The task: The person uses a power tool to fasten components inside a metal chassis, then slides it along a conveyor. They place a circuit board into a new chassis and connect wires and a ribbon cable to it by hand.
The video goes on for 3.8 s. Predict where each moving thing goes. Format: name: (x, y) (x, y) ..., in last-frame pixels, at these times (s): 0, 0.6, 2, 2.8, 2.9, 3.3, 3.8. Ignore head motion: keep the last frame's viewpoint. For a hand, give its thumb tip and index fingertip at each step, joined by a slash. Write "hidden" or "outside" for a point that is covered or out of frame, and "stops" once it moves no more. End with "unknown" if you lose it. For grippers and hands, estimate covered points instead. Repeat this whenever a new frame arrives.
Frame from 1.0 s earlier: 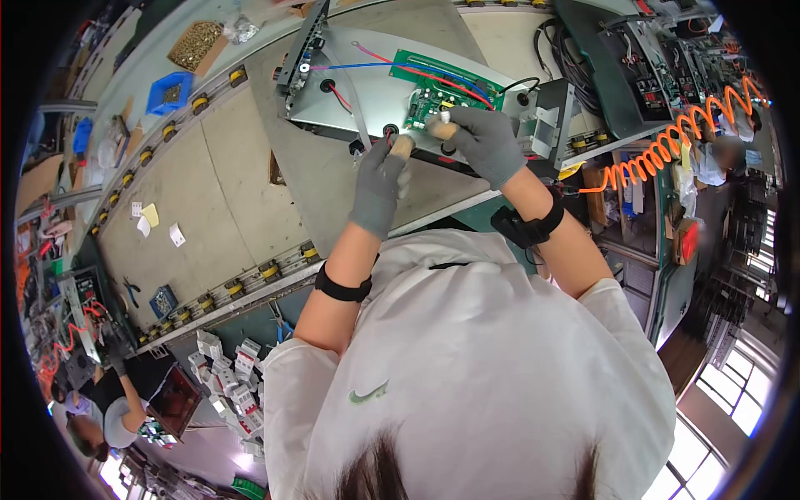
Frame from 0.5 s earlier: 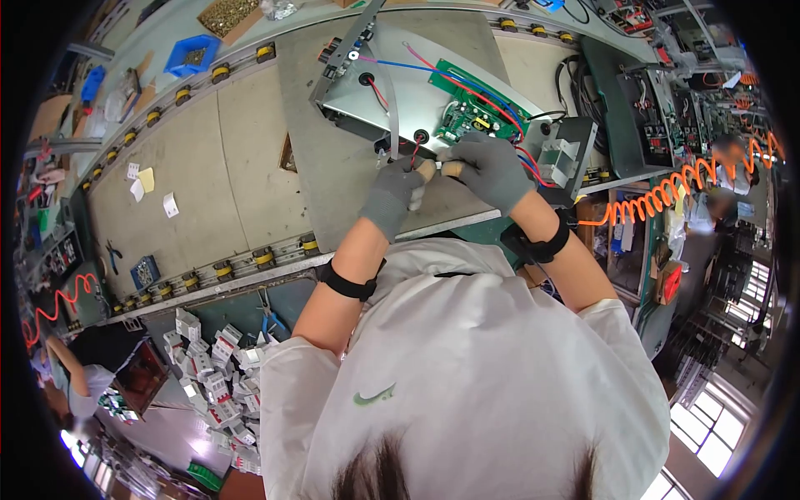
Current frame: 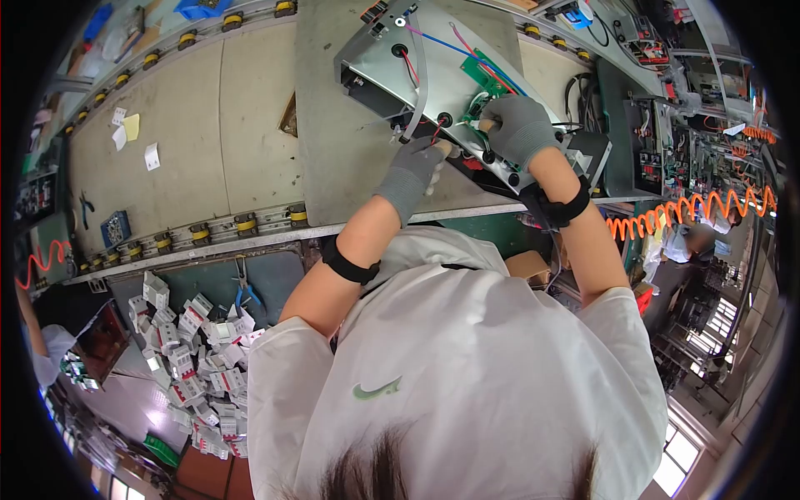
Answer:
green circuit board: (492, 97) (492, 96) (511, 99) (495, 106) (494, 103) (490, 98) (490, 95)
thin red and black wire with white connector: (436, 132) (432, 131) (465, 125) (459, 113) stops
left hand: (448, 144)/(452, 153) (436, 145)/(445, 147) (475, 149)/(463, 122) (483, 142)/(468, 135) (472, 134)/(461, 130) stops
right hand: (495, 124)/(490, 123) (490, 124)/(490, 125) (510, 117)/(511, 107) (491, 111)/(499, 107) (488, 120)/(493, 110) (483, 120)/(494, 116) (481, 123)/(491, 119)

